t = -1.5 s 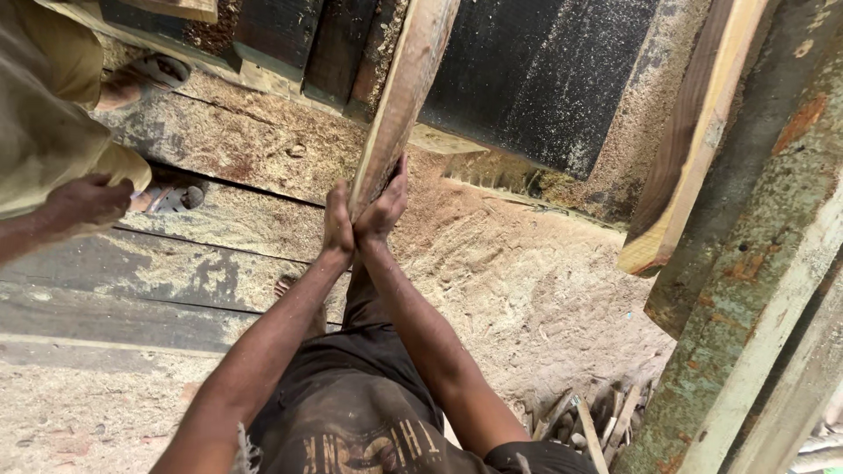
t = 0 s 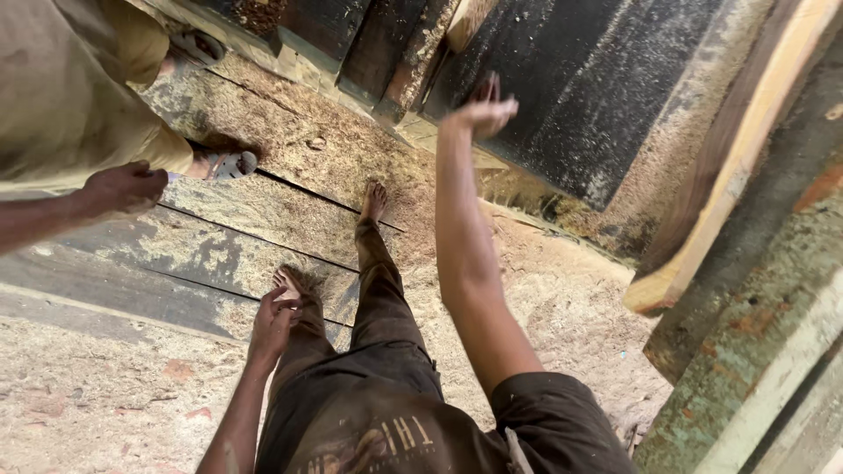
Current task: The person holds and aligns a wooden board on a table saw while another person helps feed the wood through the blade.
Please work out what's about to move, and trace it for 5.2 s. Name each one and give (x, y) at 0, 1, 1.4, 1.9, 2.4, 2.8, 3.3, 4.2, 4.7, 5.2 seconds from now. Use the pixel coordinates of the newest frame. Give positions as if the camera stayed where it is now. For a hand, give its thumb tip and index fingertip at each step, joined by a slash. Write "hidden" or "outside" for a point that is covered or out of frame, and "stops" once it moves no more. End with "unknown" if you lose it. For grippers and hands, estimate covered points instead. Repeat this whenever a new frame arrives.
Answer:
long wooden board with pale and dark brown grain: (469, 21) (469, 21) (469, 21) (469, 21) (469, 21) (447, 144) (416, 194) (440, 193) (425, 212) (394, 278)
left hand: (288, 310)/(283, 290) (272, 318)/(265, 296) (289, 324)/(279, 304) (288, 325)/(277, 307) (289, 326)/(278, 310) (300, 330)/(289, 310) (374, 351)/(373, 325) (333, 379)/(337, 361) (372, 446)/(373, 394) outside/(308, 450)
right hand: (517, 109)/(508, 100) (460, 307)/(445, 301) (448, 297)/(435, 293) (440, 314)/(435, 309) (466, 272)/(451, 269) (468, 262)/(441, 236) (410, 364)/(416, 334) (429, 353)/(390, 341) (407, 393)/(401, 351) outside/(367, 415)

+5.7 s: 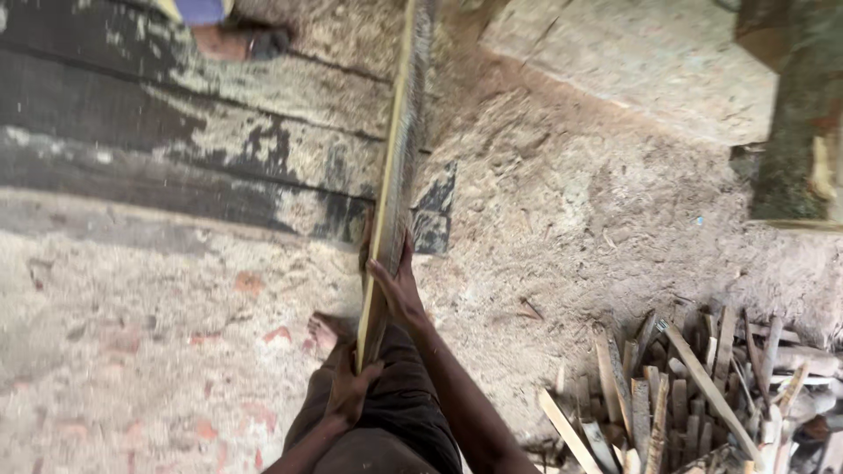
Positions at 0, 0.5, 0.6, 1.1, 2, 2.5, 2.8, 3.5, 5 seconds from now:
long wooden board with pale and dark brown grain: (399, 151) (401, 137) (398, 134) (397, 102) (395, 93) (398, 86) (400, 78) (399, 62) (388, 42)
left hand: (378, 364)/(363, 341) (376, 332)/(361, 310) (371, 328)/(358, 307) (365, 322)/(350, 299) (363, 311)/(349, 290) (364, 302)/(350, 280) (363, 292)/(349, 272) (365, 263)/(351, 250) (347, 276)/(346, 250)
right hand: (373, 264)/(412, 225) (375, 233)/(416, 198) (369, 225)/(414, 191) (361, 211)/(409, 179) (359, 202)/(411, 174) (360, 190)/(412, 161) (361, 181)/(412, 155) (366, 154)/(410, 136) (338, 201)/(392, 156)

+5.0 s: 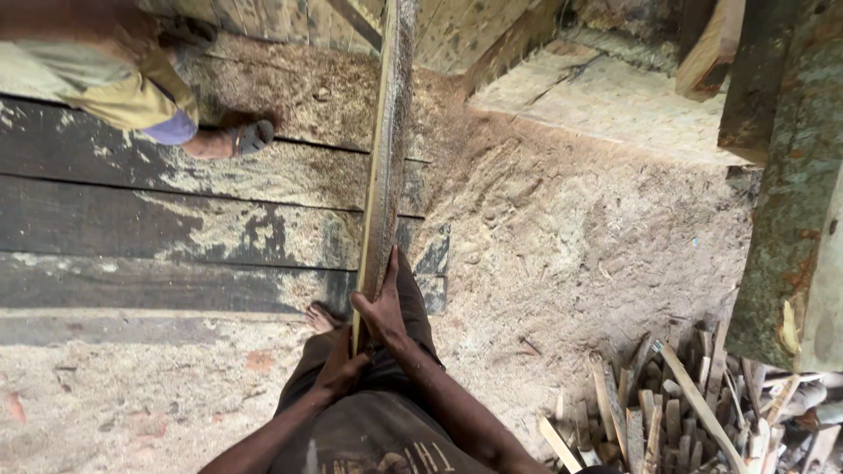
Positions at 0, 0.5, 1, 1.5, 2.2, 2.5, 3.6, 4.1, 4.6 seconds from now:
long wooden board with pale and dark brown grain: (387, 145) (388, 139) (386, 127) (390, 98) (388, 70) (380, 59) (390, 24) (390, 19) (392, 10)
left hand: (368, 355)/(364, 325) (372, 342)/(360, 313) (374, 327)/(363, 303) (374, 298)/(363, 278) (369, 250)/(363, 241) (360, 222)/(360, 220) (379, 199)/(363, 179) (375, 174)/(363, 163) (379, 169)/(366, 157)
right hand: (355, 298)/(401, 244) (354, 285)/(400, 233) (352, 267)/(400, 217) (352, 238)/(400, 189) (349, 192)/(402, 144) (341, 159)/(394, 125) (352, 124)/(397, 96) (354, 101)/(397, 82) (356, 87)/(402, 70)

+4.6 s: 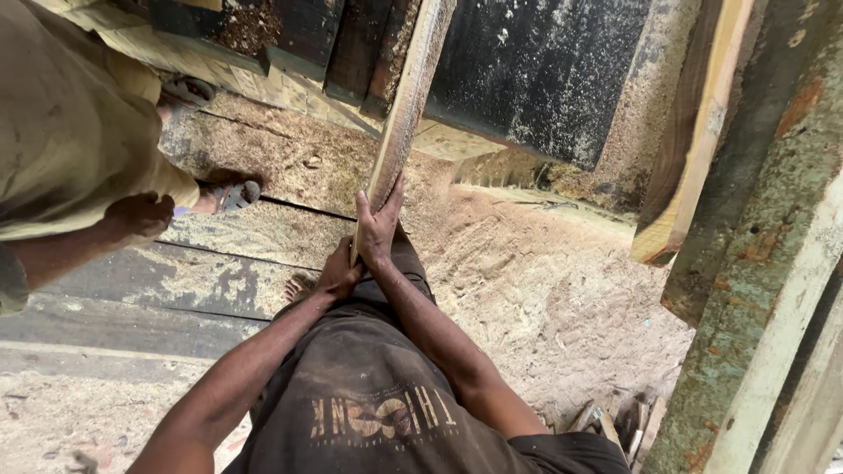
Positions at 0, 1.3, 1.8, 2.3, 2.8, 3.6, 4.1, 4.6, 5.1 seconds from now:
long wooden board with pale and dark brown grain: (406, 108) (415, 68) (409, 53) (404, 42) (407, 14) hidden hidden hidden hidden
left hand: (370, 260)/(358, 237) (379, 186)/(371, 171) (378, 149)/(366, 132) (381, 109)/(363, 85) (394, 78)/(373, 71) (275, 333)/(253, 324) (305, 300)/(285, 288) (321, 300)/(302, 289) (313, 326)/(293, 321)
right hand: (359, 192)/(407, 173) (405, 85)/(433, 76) (418, 54)/(438, 52) (451, 246)/(459, 241) (432, 258)/(428, 259) (416, 285)/(418, 278) (428, 277)/(427, 267) (550, 126)/(575, 96) (501, 207)/(495, 190)

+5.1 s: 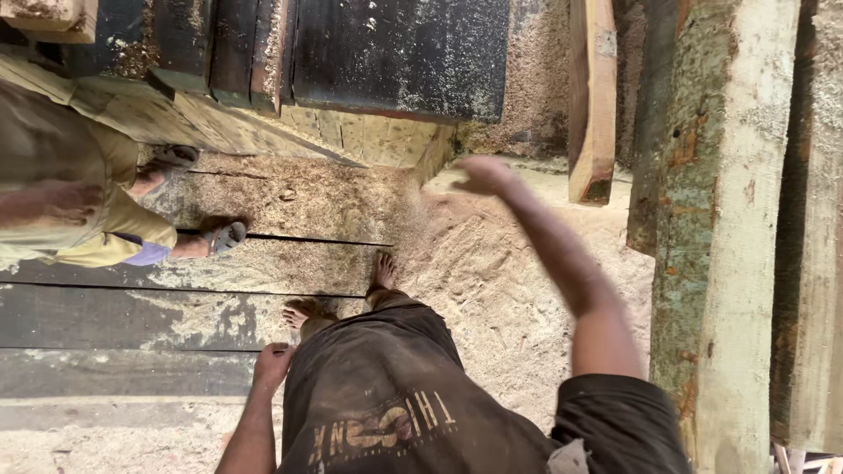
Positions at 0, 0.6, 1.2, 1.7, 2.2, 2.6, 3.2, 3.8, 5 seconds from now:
long wooden board with pale and dark brown grain: hidden hidden hidden hidden hidden hidden (543, 72) (519, 74) (401, 376)
thin tapered wooden strip: hidden (372, 51) (399, 108) (372, 143) (369, 116) (386, 116) (520, 169) stops
left hand: (301, 339)/(286, 338) (268, 334)/(255, 332) (274, 291)/(260, 282) (321, 197)/(311, 191) (298, 133)/(295, 165) (315, 226)/(314, 224) (331, 265)/(327, 257) (284, 266)/(278, 257) (417, 437)/(395, 422)
right hand: (452, 185)/(447, 171) (366, 128)/(389, 128) (390, 213)/(394, 210) (363, 250)/(357, 252) (332, 261)/(361, 239) (368, 253)/(400, 238) (445, 219)/(453, 213) (496, 181)/(491, 184) outside

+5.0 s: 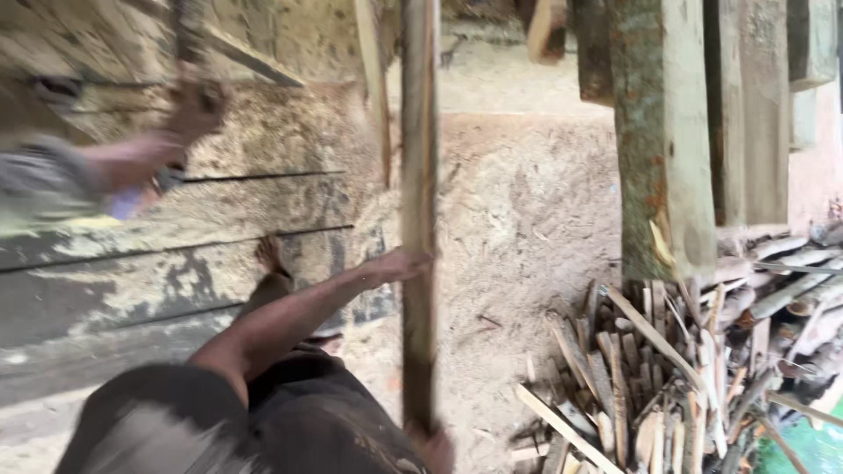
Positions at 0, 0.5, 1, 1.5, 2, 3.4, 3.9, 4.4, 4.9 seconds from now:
long wooden board with pale and dark brown grain: (419, 184) (429, 224) (343, 199) (310, 105) (334, 69) (331, 158) (314, 198) (345, 261) (321, 249)
left hand: (436, 265)/(406, 275) (448, 273)/(441, 263) (376, 227)/(364, 237) (353, 136)/(310, 97) (369, 119)/(322, 81) (333, 253)/(326, 250) (321, 320)/(315, 313) (349, 356)/(372, 347) (334, 357)/(342, 362)
right hand: (415, 407)/(427, 406) (423, 447)/(437, 439) (433, 422)/(451, 410) (418, 371)/(441, 362) (429, 337)/(449, 326) (353, 239)/(359, 214) (334, 303)/(349, 270) (375, 368)/(381, 338) (351, 349)/(364, 319)

